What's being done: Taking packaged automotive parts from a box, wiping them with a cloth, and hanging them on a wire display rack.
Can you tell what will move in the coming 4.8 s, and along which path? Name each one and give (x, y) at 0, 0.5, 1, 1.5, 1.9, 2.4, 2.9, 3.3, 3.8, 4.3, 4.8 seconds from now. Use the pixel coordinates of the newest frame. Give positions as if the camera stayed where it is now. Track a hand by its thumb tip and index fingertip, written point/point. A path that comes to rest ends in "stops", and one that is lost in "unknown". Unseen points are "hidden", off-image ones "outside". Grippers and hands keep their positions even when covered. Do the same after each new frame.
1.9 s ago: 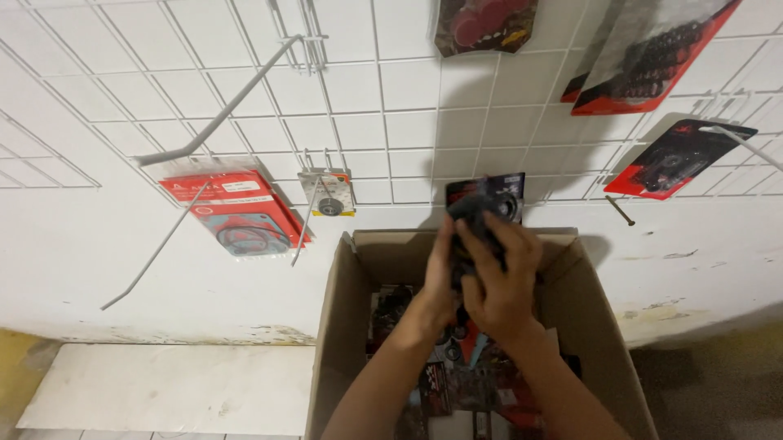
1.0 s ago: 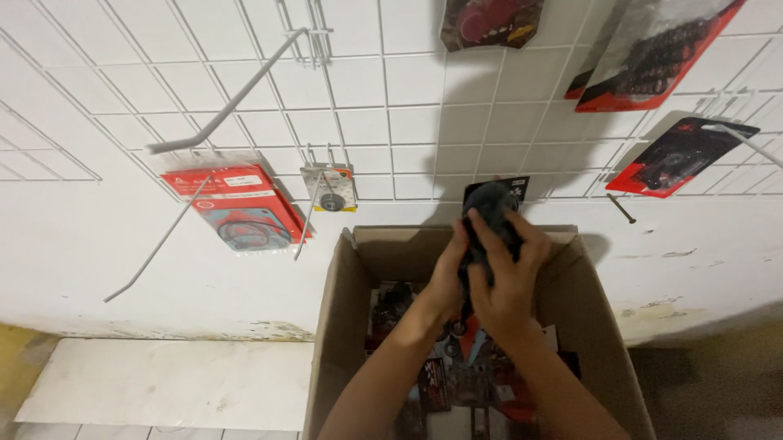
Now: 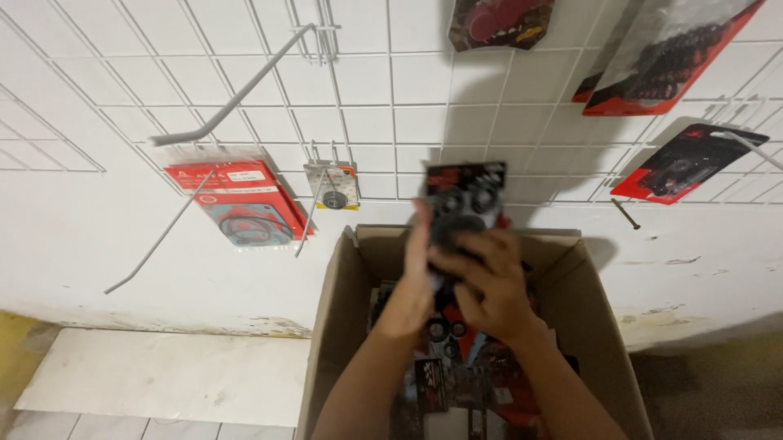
black and orange blister pack of ring seals: (465, 222) (510, 247) (428, 216) (424, 215) (434, 219) (479, 240) (486, 243) (497, 254) (499, 257) (495, 251) (504, 264)
dark grey cloth with yellow trim: (458, 242) (513, 230) (475, 243) (478, 249) (494, 241) (513, 230) (531, 224) (532, 222) (527, 231) (512, 239) (550, 227)
left hand: (432, 207)/(462, 200) (483, 197)/(499, 214) (359, 204)/(435, 183) (356, 200)/(431, 173) (365, 212)/(419, 184) (409, 199)/(476, 190) (420, 207)/(482, 203) (437, 216)/(494, 218) (434, 215)/(489, 228) (434, 217)/(482, 222) (468, 229)/(508, 232)
right hand: (461, 277)/(439, 252) (513, 250)/(514, 210) (483, 272)/(454, 249) (480, 279)/(459, 263) (492, 261)/(478, 248) (512, 248)/(501, 235) (528, 243)/(513, 230) (519, 241)/(508, 235) (524, 248)/(508, 248) (510, 261)/(503, 255) (542, 241)/(538, 236)

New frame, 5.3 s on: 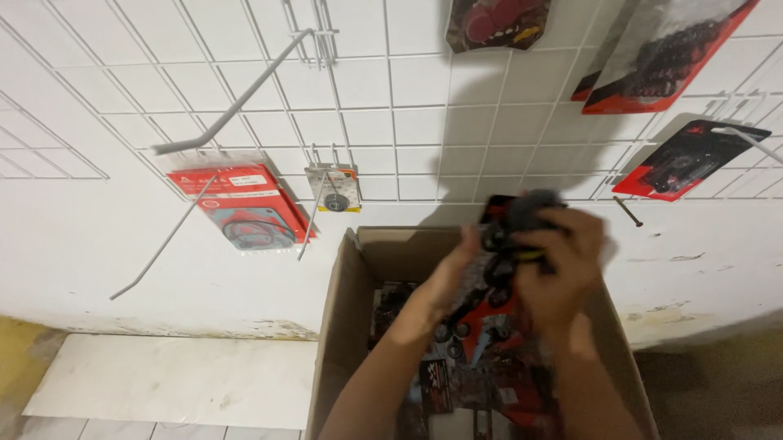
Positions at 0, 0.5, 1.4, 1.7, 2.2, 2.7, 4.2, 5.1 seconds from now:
black and orange blister pack of ring seals: (504, 259) (441, 223) (400, 207) (409, 213) (469, 225) (463, 225) (458, 226) (464, 232)
dark grey cloth with yellow trim: (533, 225) (487, 239) (444, 269) (445, 280) (458, 286) (452, 280) (500, 268) (510, 258)
left hand: (459, 225)/(506, 222) (369, 200)/(429, 184) (342, 212)/(391, 164) (369, 226)/(395, 190) (447, 231)/(460, 171) (431, 221)/(460, 180) (407, 208)/(441, 190) (416, 200)/(458, 180)
right hand: (531, 237)/(521, 241) (502, 257)/(481, 252) (470, 299)/(451, 289) (461, 295)/(438, 293) (461, 295)/(437, 292) (456, 296)/(439, 292) (501, 269)/(493, 245) (508, 247)/(514, 219)

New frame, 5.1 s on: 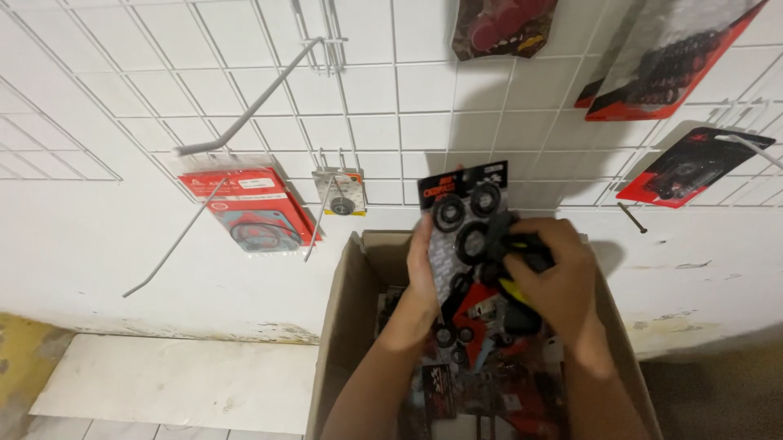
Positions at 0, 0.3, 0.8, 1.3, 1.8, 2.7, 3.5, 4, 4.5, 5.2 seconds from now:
black and orange blister pack of ring seals: (469, 237) (511, 257) (507, 256) (437, 225) (514, 255) (475, 240) (446, 218) (491, 248) (478, 220) (509, 260)
dark grey cloth with yellow trim: (514, 263) (505, 233) (513, 228) (434, 274) (514, 240) (508, 227) (466, 248) (513, 197) (473, 241) (542, 208)
left hand: (421, 205)/(463, 186) (486, 235)/(514, 233) (464, 233)/(507, 225) (391, 203)/(430, 195) (490, 206)/(501, 214) (434, 210)/(470, 198) (402, 223)/(434, 208) (456, 209)/(503, 206) (427, 214)/(465, 204) (476, 219)/(520, 221)
right hand: (512, 253)/(518, 225) (505, 255)/(497, 224) (516, 243)/(516, 209) (446, 308)/(425, 269) (517, 253)/(511, 224) (510, 251)/(505, 214) (478, 277)/(453, 246) (500, 217)/(498, 190) (481, 259)/(459, 233) (522, 226)/(521, 201)

